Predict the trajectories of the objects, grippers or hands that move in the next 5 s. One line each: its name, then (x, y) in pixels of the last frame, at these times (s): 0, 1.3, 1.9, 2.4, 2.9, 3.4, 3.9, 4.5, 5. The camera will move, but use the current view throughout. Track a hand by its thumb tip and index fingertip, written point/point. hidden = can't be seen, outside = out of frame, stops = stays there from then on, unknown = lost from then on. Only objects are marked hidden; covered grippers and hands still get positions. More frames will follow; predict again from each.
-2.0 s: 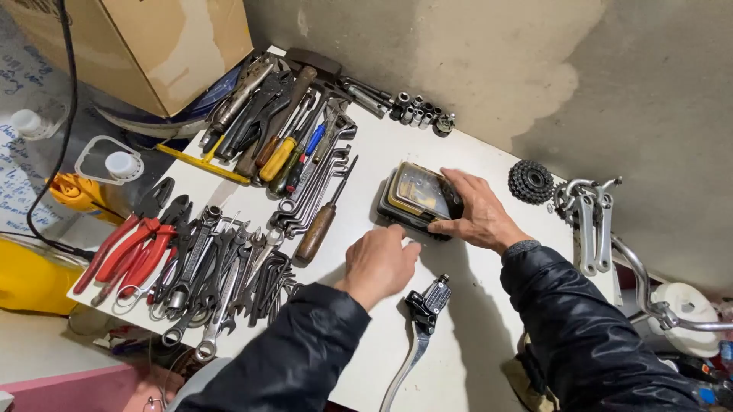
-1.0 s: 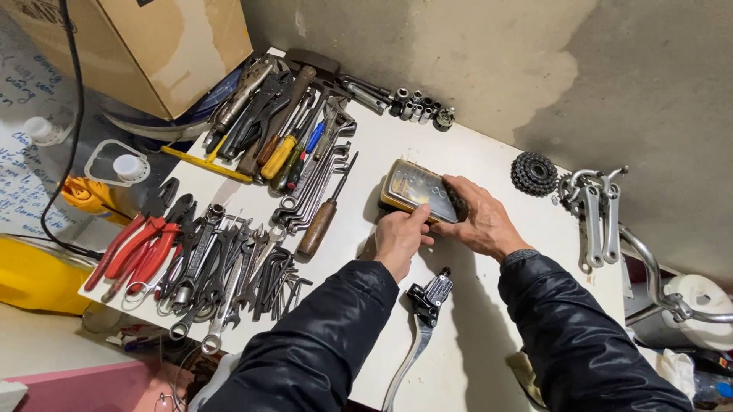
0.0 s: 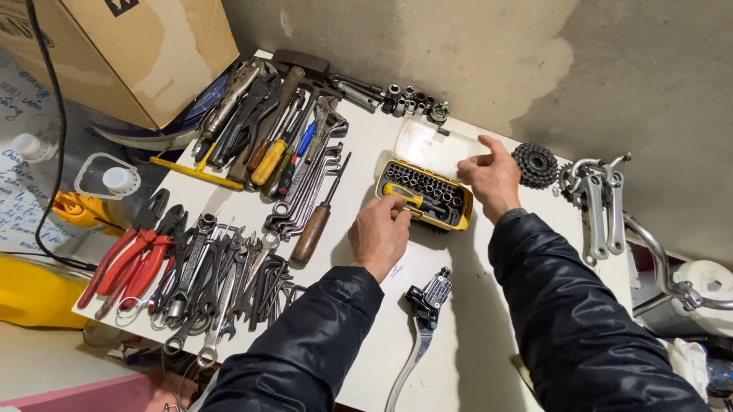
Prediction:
yellow and black bit screwdriver: (412, 198) (415, 199) (416, 198) (413, 198) (420, 197) (496, 230) (479, 283) (482, 288) (482, 288)
left hand: (408, 216)/(404, 205) (401, 207)/(386, 185) (401, 206)/(388, 185) (414, 209)/(385, 185) (417, 209)/(388, 184) (422, 216)/(411, 194) (442, 231)/(442, 219) stops
right hand: (461, 162)/(482, 138) (444, 212)/(450, 206) (442, 220)/(454, 211) (437, 220)/(452, 211) (446, 202)/(452, 196) (530, 217)/(532, 210) (492, 265)/(491, 262) (463, 230)/(466, 214) (459, 231)/(461, 215)

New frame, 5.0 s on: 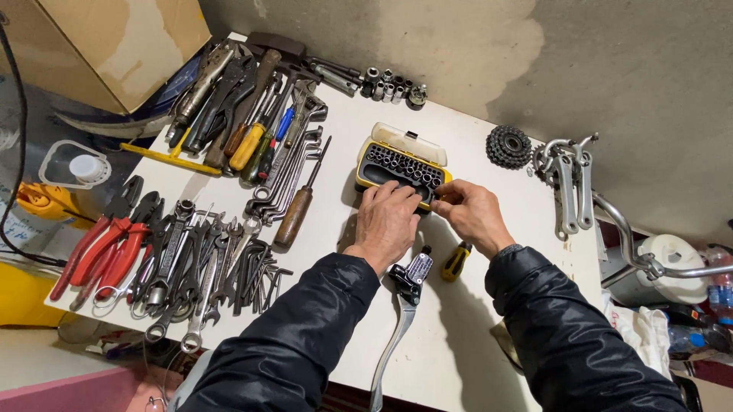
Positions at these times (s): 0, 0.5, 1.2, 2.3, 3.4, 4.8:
left hand: (420, 213)/(420, 197) (421, 214)/(420, 198) (420, 214)/(421, 197) (418, 216)/(422, 197) (419, 215)/(424, 198) (390, 184)/(387, 188)
right hand: (434, 208)/(436, 193) (435, 205)/(435, 192) (436, 203)/(439, 205) (438, 203)/(434, 191) (435, 205)/(445, 205) (448, 165)/(463, 167)

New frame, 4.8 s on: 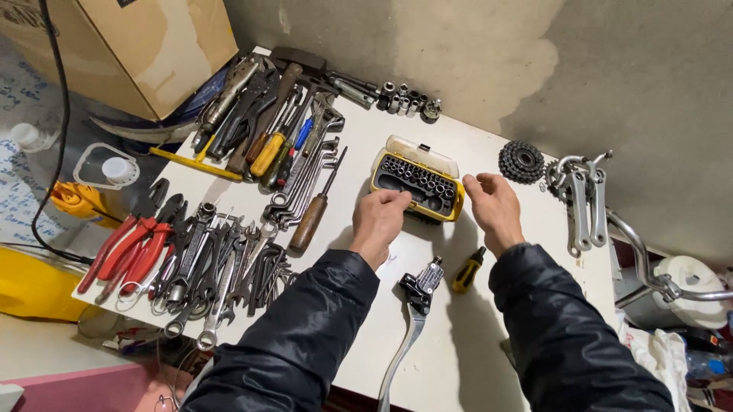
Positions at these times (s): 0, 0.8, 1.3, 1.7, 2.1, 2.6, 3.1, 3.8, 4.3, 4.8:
yellow and black bit case with clear lid: (418, 184) (418, 185) (415, 186) (409, 188) (405, 186) (404, 187) (404, 183) (418, 153) (390, 111) (374, 105)
small metal screwdriver bit: hidden (365, 176) (362, 176) (361, 172) (364, 174) (364, 172) (365, 171) (348, 136) (329, 119) (360, 134)
left hand: (406, 194)/(402, 197) (368, 176)/(370, 182) (365, 176)/(365, 182) (366, 173)/(364, 178) (368, 175)/(370, 180) (367, 173)/(370, 178) (367, 171)/(368, 175) (357, 138)/(363, 147) (335, 119)/(344, 126) (363, 140)/(377, 144)
right hand: (463, 178)/(478, 179) (464, 160)/(473, 139) (446, 172)/(450, 162) (446, 179)/(430, 164) (425, 186)/(416, 174) (411, 218)/(423, 168) (414, 219)/(421, 158) (426, 185)/(436, 126) (397, 145)/(406, 87) (389, 136)/(389, 77)

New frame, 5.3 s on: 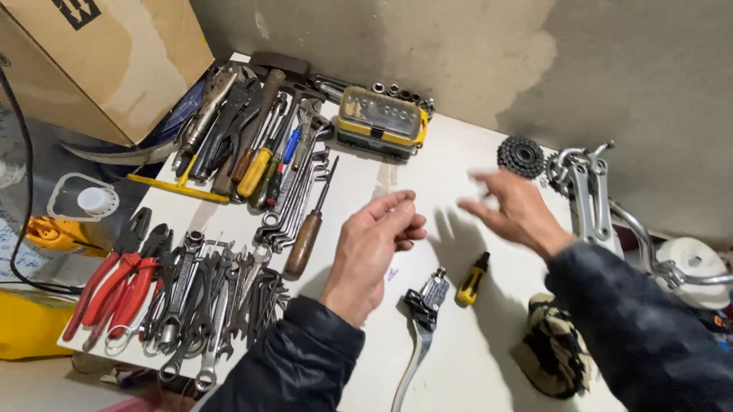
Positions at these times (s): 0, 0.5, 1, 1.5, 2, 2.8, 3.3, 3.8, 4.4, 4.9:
yellow and black bit screwdriver: (473, 280) (473, 280) (473, 280) (473, 280) (473, 280) (532, 344) (526, 348) (527, 346) (527, 340) (526, 337)
black brake master cylinder with silver lever: (423, 314) (430, 308) (391, 265) (414, 269) (452, 275) stops
small metal screwdriver bit: hidden hidden hidden hidden hidden (482, 278) (505, 305) (509, 303) (508, 304) (503, 302)
left hand: (409, 205)/(412, 195) (397, 210)/(395, 197) (392, 215)/(392, 202) (435, 236)/(437, 223) (473, 260)/(467, 259) (479, 270)/(474, 257) (501, 295)/(499, 283) (504, 300)/(502, 285) (503, 299)/(505, 289) (499, 301)/(500, 296)
right hand: (465, 205)/(472, 175) (418, 316)/(461, 274) (390, 268)/(398, 249) (438, 304)/(444, 285) (500, 294)/(513, 276) (555, 360)/(516, 310) (545, 367)/(514, 321) (547, 364)/(513, 320) (534, 353)/(517, 320) (534, 348)/(519, 320)

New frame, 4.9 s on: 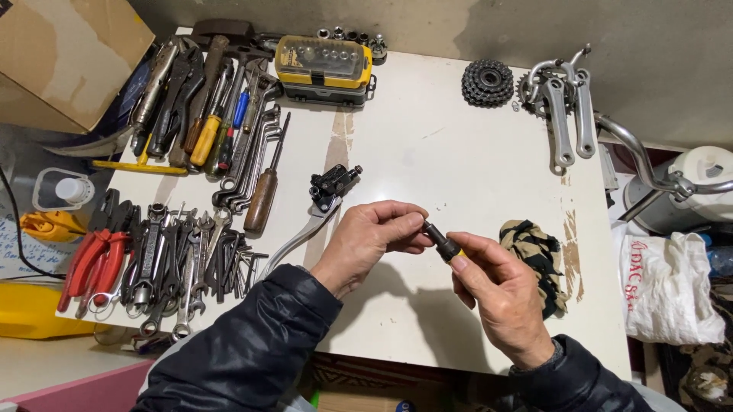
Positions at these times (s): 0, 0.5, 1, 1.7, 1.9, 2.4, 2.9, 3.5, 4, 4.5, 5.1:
yellow and black bit screwdriver: (452, 254) (459, 262) (461, 258) (453, 265) (455, 264) (449, 267) (434, 275) (431, 274) (427, 274) (426, 276) (436, 290)
black brake master cylinder with silver lever: (326, 193) (326, 193) (326, 193) (322, 184) (324, 186) (352, 201) (382, 219) (390, 235) (390, 239) (387, 241) (395, 240)
small metal screwdriver bit: (424, 222) (427, 226) (438, 219) (431, 223) (433, 219) (421, 230) (402, 242) (396, 240) (396, 245) (394, 248) (398, 257)
left hand: (415, 220)/(425, 217) (418, 225)/(426, 223) (378, 202)/(379, 186) (335, 198)/(309, 175) (336, 202)/(312, 177) (357, 210)/(337, 183) (384, 233)/(366, 194) (378, 209)/(377, 208) (390, 221)/(383, 220) (387, 215)/(385, 224) (407, 234)/(392, 227)
right hand: (459, 264)/(449, 240) (452, 270)/(448, 237) (461, 263)/(451, 232) (458, 262)/(443, 236) (461, 259)/(445, 234) (447, 266)/(434, 241) (428, 271)/(417, 254) (424, 274)/(414, 257) (423, 274)/(413, 257) (422, 278)/(412, 259) (433, 273)/(409, 271)

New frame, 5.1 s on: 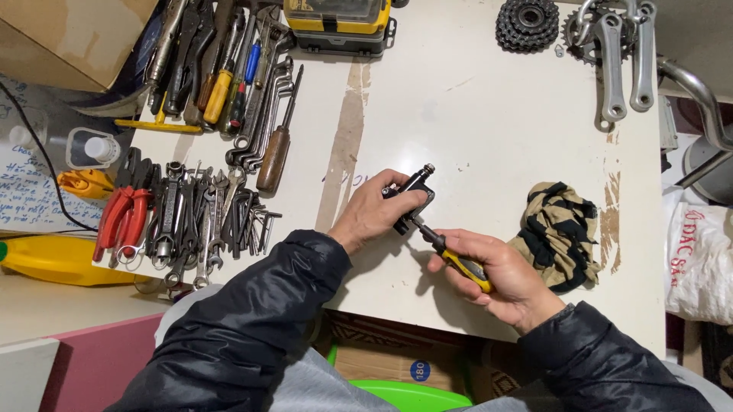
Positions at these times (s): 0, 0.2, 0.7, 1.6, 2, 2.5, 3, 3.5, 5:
yellow and black bit screwdriver: (452, 257) (451, 255) (437, 248) (444, 252) (447, 249) (449, 251) (458, 259) (450, 247) (485, 249)
small metal screwdriver bit: (416, 221) (417, 220) (413, 222) (412, 220) (414, 222) (413, 224) (417, 225) (416, 220) (438, 205)
left hand: (427, 197)/(412, 189) (424, 189)/(413, 186) (414, 191)/(406, 189) (413, 183)/(408, 180) (413, 185)/(408, 178) (413, 188)/(405, 183) (415, 188)/(408, 182) (421, 192)/(409, 181) (427, 196)/(423, 178)
right hand: (452, 239)/(428, 236) (452, 240)/(430, 233) (434, 253)/(425, 230) (444, 252)/(433, 231) (446, 256)/(435, 230) (450, 253)/(424, 235) (461, 242)/(437, 238) (448, 251)/(431, 227) (487, 223)/(453, 235)

